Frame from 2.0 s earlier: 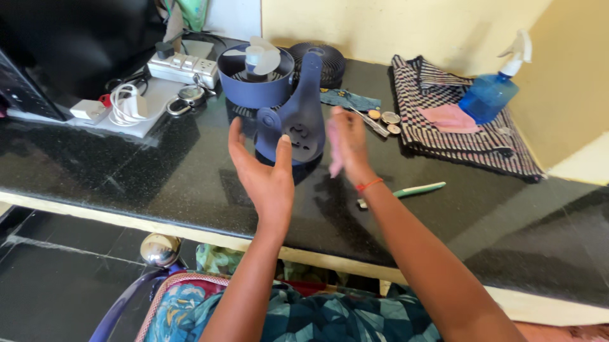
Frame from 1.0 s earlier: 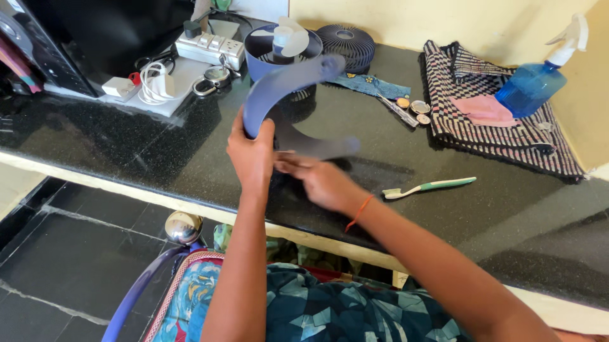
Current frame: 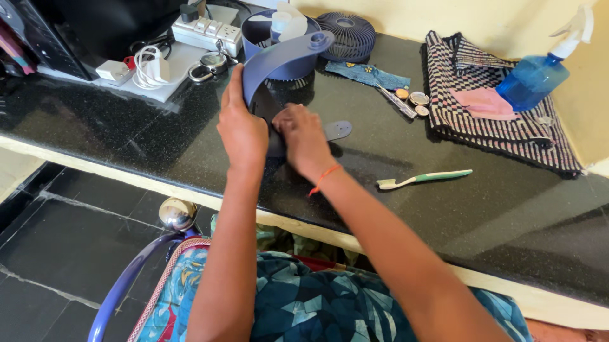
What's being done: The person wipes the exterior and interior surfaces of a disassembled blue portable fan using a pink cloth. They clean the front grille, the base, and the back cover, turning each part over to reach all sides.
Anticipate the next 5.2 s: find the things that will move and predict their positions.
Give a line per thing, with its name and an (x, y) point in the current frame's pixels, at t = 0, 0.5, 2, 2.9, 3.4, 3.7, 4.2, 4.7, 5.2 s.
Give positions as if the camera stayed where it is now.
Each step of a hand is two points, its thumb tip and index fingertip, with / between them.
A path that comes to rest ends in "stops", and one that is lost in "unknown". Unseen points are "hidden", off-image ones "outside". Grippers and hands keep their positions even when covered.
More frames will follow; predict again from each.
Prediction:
blue fan base with two arms: (268, 105) (295, 89) (312, 80) (253, 73) (239, 78) (213, 55) (248, 83) (261, 105) (275, 108)
pink cloth: (281, 120) (315, 130) (283, 77) (253, 92) (280, 37) (333, 127) (252, 94) (290, 114) (286, 78)
left hand: (252, 111)/(237, 63) (275, 108)/(272, 56) (260, 84)/(275, 99) (194, 93)/(230, 81) (186, 101)/(219, 83) (159, 104)/(189, 79) (196, 99)/(235, 91) (245, 96)/(260, 115) (239, 95)/(261, 117)
right hand: (285, 127)/(282, 110) (321, 142)/(317, 144) (276, 115)/(263, 81) (272, 108)/(254, 82) (296, 50)/(289, 13) (344, 111)/(349, 86) (274, 106)/(254, 71) (282, 49)/(275, 18) (263, 56)/(274, 25)

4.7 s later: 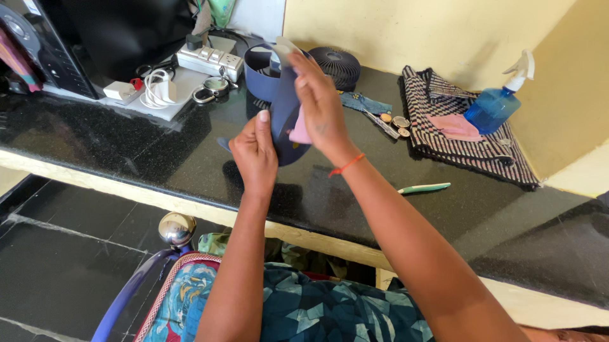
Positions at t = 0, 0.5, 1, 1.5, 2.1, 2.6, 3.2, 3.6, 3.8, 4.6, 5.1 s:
blue fan base with two arms: (287, 116) (289, 121) (299, 130) (307, 129) (283, 108) (269, 93) (286, 123) (245, 98) (249, 98) (289, 143) (271, 111)
pink cloth: (301, 128) (296, 99) (298, 103) (310, 88) (284, 140) (276, 153) (284, 88) (264, 118) (254, 135) (305, 145) (290, 147)
left hand: (262, 113)/(271, 130) (254, 113)/(271, 133) (266, 113)/(275, 142) (270, 119)/(280, 142) (273, 116)/(280, 139) (246, 104)/(258, 125) (272, 118)/(269, 148) (233, 111)/(244, 125) (233, 110)/(252, 136) (255, 115)/(260, 128) (218, 119)/(245, 127)
right hand: (298, 75)/(290, 52) (279, 81)/(287, 58) (317, 70)/(307, 69) (317, 62)/(310, 88) (281, 112)/(294, 73) (265, 122)/(266, 81) (303, 69)/(307, 46) (264, 140)/(264, 114) (270, 98)/(270, 97) (291, 87)/(300, 103) (273, 135)/(293, 97)

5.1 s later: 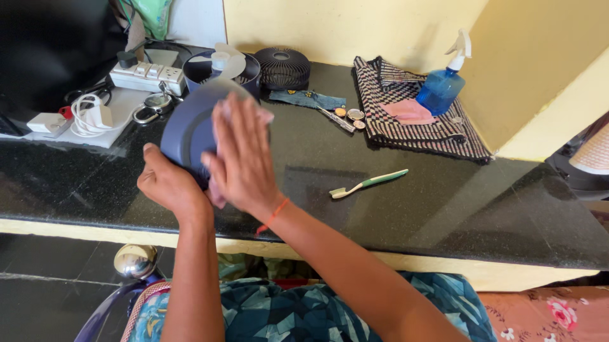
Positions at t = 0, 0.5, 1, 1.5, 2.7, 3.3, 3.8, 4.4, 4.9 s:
blue fan base with two arms: (207, 128) (203, 119) (233, 118) (221, 128) (252, 160) (245, 170) (222, 153) (206, 142) (227, 143)
pink cloth: (228, 166) (205, 158) (205, 149) (233, 155) (257, 91) (242, 123) (237, 125) (296, 176) (214, 183)
left hand: (147, 146)/(181, 150) (141, 151)/(176, 144) (161, 142)/(195, 168) (161, 149)/(187, 156) (193, 142)/(196, 173) (191, 143)/(191, 175) (174, 142)/(193, 132) (172, 157)/(184, 145) (184, 156)/(205, 145)
right hand: (208, 157)/(222, 113) (198, 161)/(180, 124) (194, 152)/(172, 124) (255, 114)/(264, 84) (258, 45)/(257, 40) (246, 71)/(256, 54) (249, 76)/(263, 108) (293, 137)/(312, 150) (223, 186)/(212, 183)

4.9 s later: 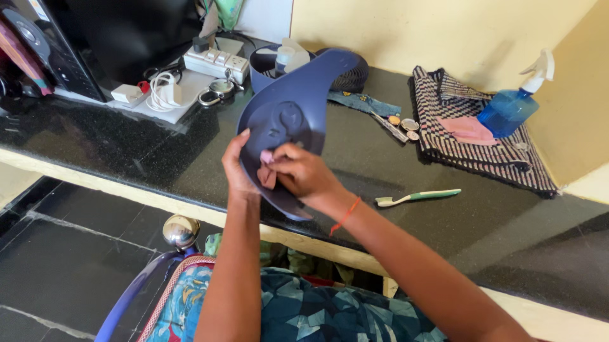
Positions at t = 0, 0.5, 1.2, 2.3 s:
blue fan base with two arms: (283, 133) (286, 134) (286, 135) (288, 122)
pink cloth: (267, 168) (302, 141) (286, 134) (293, 144)
left hand: (243, 140)/(262, 132) (258, 146)/(263, 108) (260, 146)/(258, 102) (269, 143)/(254, 100)
right hand: (275, 172)/(266, 167) (306, 148)/(312, 144) (278, 130)/(277, 123) (282, 119)/(283, 116)

